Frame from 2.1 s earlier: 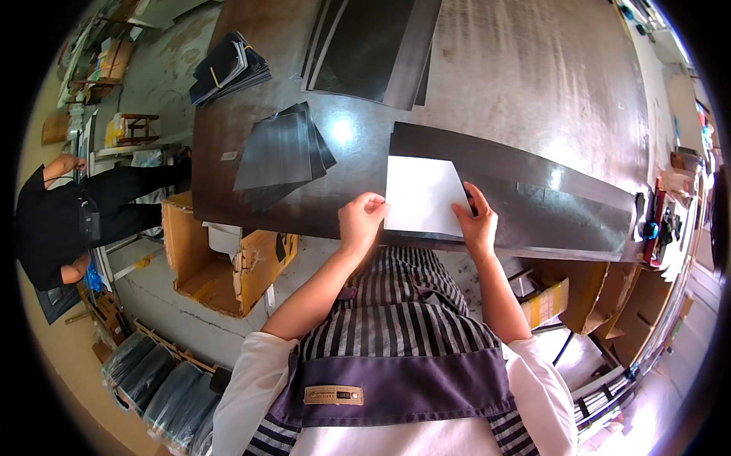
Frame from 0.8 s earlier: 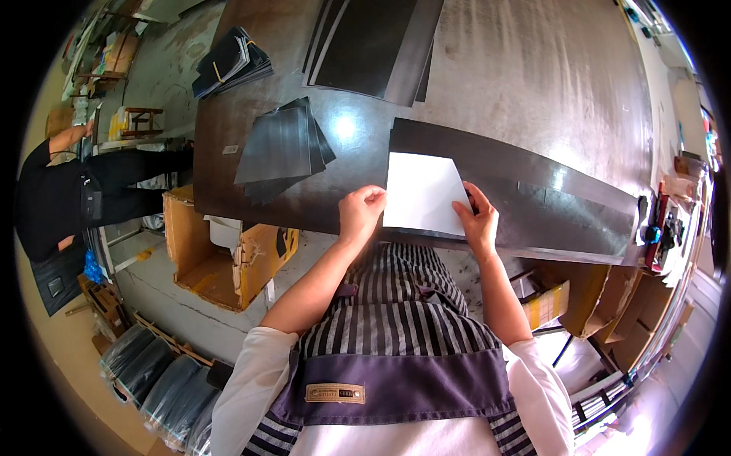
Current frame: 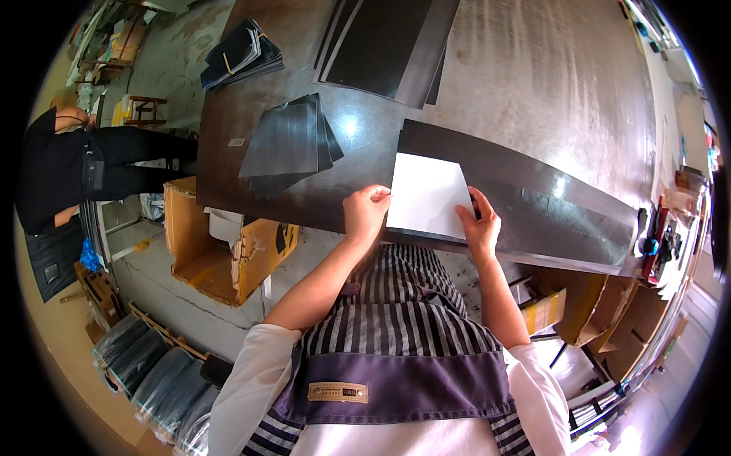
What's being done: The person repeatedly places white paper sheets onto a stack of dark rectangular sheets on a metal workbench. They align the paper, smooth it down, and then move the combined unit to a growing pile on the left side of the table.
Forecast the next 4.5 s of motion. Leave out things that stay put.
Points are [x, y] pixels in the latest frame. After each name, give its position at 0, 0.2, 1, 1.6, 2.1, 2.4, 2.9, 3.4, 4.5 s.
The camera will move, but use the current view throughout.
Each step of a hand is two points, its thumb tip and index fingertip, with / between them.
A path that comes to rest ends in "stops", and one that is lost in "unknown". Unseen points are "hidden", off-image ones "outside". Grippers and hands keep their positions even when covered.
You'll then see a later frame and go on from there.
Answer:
wide white-backed patch sheet: [429, 195] [430, 195] [428, 195] [426, 196] [433, 191] [431, 180] [437, 181] [441, 189] [333, 230]
left hand: [392, 196]/[387, 192] [393, 197]/[387, 193] [386, 194]/[381, 188] [386, 233]/[384, 236] [398, 222]/[394, 192] [408, 222]/[403, 183] [414, 221]/[403, 174] [395, 199]/[381, 162] [309, 231]/[316, 223]
right hand: [459, 210]/[469, 190] [459, 209]/[470, 190] [464, 216]/[484, 192] [467, 234]/[476, 215] [466, 225]/[474, 214] [460, 183]/[469, 170] [434, 162]/[453, 145] [460, 192]/[460, 183] [424, 213]/[445, 177]

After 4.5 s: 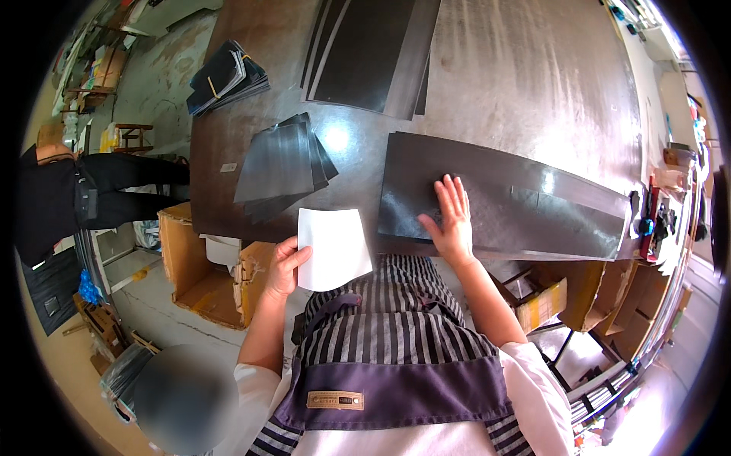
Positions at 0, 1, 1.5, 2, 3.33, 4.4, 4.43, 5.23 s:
wide white-backed patch sheet: [333, 247] [418, 192] [418, 197] [419, 196] [420, 196] [447, 204] stops
left hand: [310, 250]/[316, 242] [379, 189]/[377, 183] [379, 191]/[375, 187] [380, 188]/[377, 186] [380, 189]/[375, 187] [425, 191]/[434, 180] [433, 194]/[442, 184] [576, 235]/[577, 227]
right hand: [421, 221]/[439, 184] [450, 203]/[458, 187] [450, 207]/[457, 187] [450, 207]/[457, 187] [454, 205]/[477, 184] [552, 252]/[556, 246] [562, 250]/[566, 245] [641, 223]/[640, 226]

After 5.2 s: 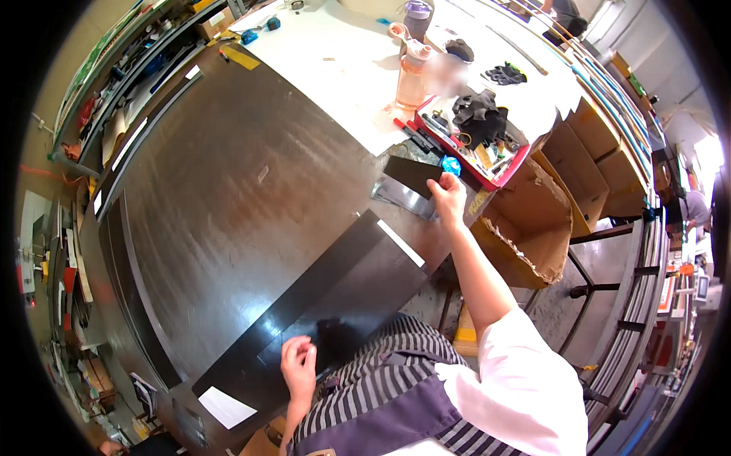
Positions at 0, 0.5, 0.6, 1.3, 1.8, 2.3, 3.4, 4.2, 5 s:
narrow white-backed patch strip: [412, 174] [360, 300] [371, 292] [395, 263] [394, 263] [394, 261] [390, 254] stops
stack of long dark sheets: [131, 296] [131, 296] [131, 296] [131, 296] [131, 296] [131, 296] [131, 296] [131, 296] [140, 309]
left hand: [314, 349]/[308, 342] [360, 308]/[360, 300] [370, 300]/[370, 295] [380, 271]/[371, 267] [380, 271]/[371, 270] [382, 269]/[368, 268] [362, 319]/[345, 300] [205, 385]/[193, 388] [171, 380]/[169, 381]
right hand: [429, 183]/[436, 184] [389, 313]/[391, 301] [398, 305]/[398, 301] [416, 276]/[419, 271] [415, 274]/[419, 271] [415, 274]/[421, 269] [409, 253]/[412, 245] [285, 322]/[278, 308] [180, 356]/[188, 353]

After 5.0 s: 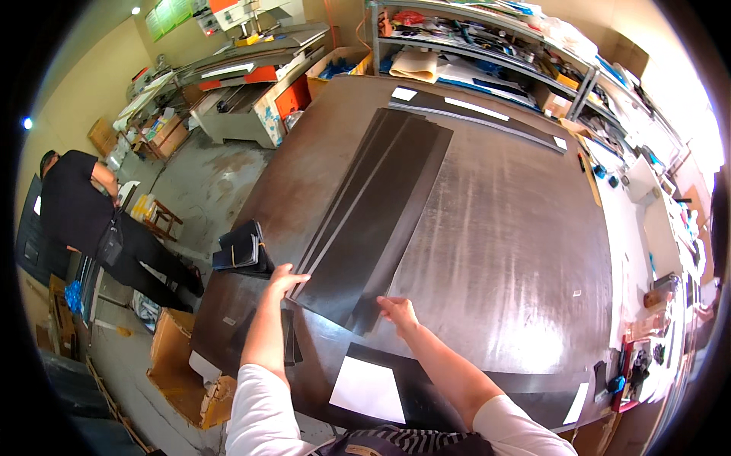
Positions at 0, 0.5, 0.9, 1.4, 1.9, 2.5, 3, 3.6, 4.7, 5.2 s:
stack of long dark sheets: [377, 211] [392, 210] [440, 253] [480, 275] [491, 289] stops
long dark glossy sheet: hidden hidden hidden hidden [499, 282] [550, 307] [495, 391] [464, 394] [491, 395] [483, 397]
left hand: [306, 278]/[294, 269] [322, 265]/[307, 251] [459, 373]/[453, 366] [437, 328]/[442, 305] [460, 336]/[467, 312] [475, 334]/[480, 346] [356, 366]/[362, 358] [345, 398]/[310, 393] [332, 371]/[323, 355] [547, 428]/[557, 417]
right hand: [378, 298]/[380, 303] [394, 293]/[404, 293] [508, 325]/[508, 306] [563, 293]/[565, 279] [585, 321]/[594, 319] [636, 322]/[640, 312] [582, 401]/[589, 393] [575, 407]/[583, 403] [570, 412]/[577, 406] [594, 408]/[597, 406]

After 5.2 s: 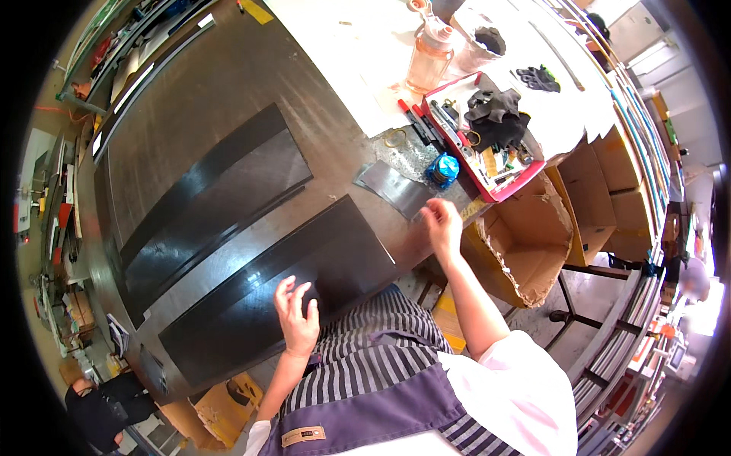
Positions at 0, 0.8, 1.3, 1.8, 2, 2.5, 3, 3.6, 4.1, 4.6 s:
narrow white-backed patch strip: hidden [369, 201] [357, 242] [367, 244] stops
narrow white-backed patch strip: hidden hidden hidden hidden hidden hidden hidden hidden [409, 172] [408, 188]
left hand: [313, 304]/[307, 287] [371, 238]/[375, 228] [353, 262]/[350, 253] [359, 260]/[354, 250] [359, 263]/[350, 255] [357, 263]/[349, 259] [360, 260]/[350, 255] [289, 341]/[279, 336] [281, 357]/[275, 350] [305, 287]/[303, 280]
right hand: [422, 211]/[429, 205] [409, 230]/[409, 228] [390, 268]/[391, 264] [395, 263]/[398, 259] [394, 265]/[398, 259] [394, 264]/[399, 259] [395, 265]/[400, 256] [349, 266]/[353, 226] [433, 184]/[455, 184] [438, 195]/[443, 189]

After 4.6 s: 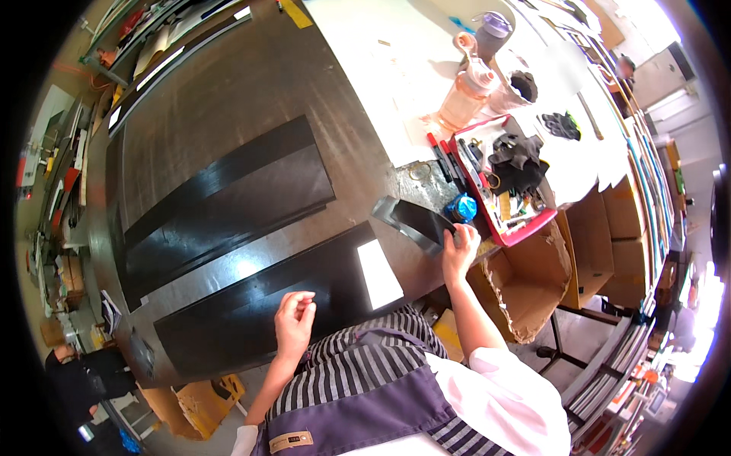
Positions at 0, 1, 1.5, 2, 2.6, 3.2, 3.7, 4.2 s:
narrow white-backed patch strip: [423, 221] [308, 162] [311, 168] [312, 168] [309, 165] stops
left hand: [312, 305]/[312, 298] [300, 174]/[301, 174] [304, 176]/[297, 174] [304, 177]/[298, 175] [299, 176]/[284, 168] [244, 326]/[230, 317] [289, 373]/[283, 365] [223, 403]/[213, 399]
right hand: [450, 231]/[456, 227] [333, 183]/[335, 180] [332, 187]/[338, 184] [332, 188]/[337, 185] [317, 183]/[325, 159] [315, 167]/[323, 145] [319, 333]/[308, 324] [245, 388]/[235, 382]

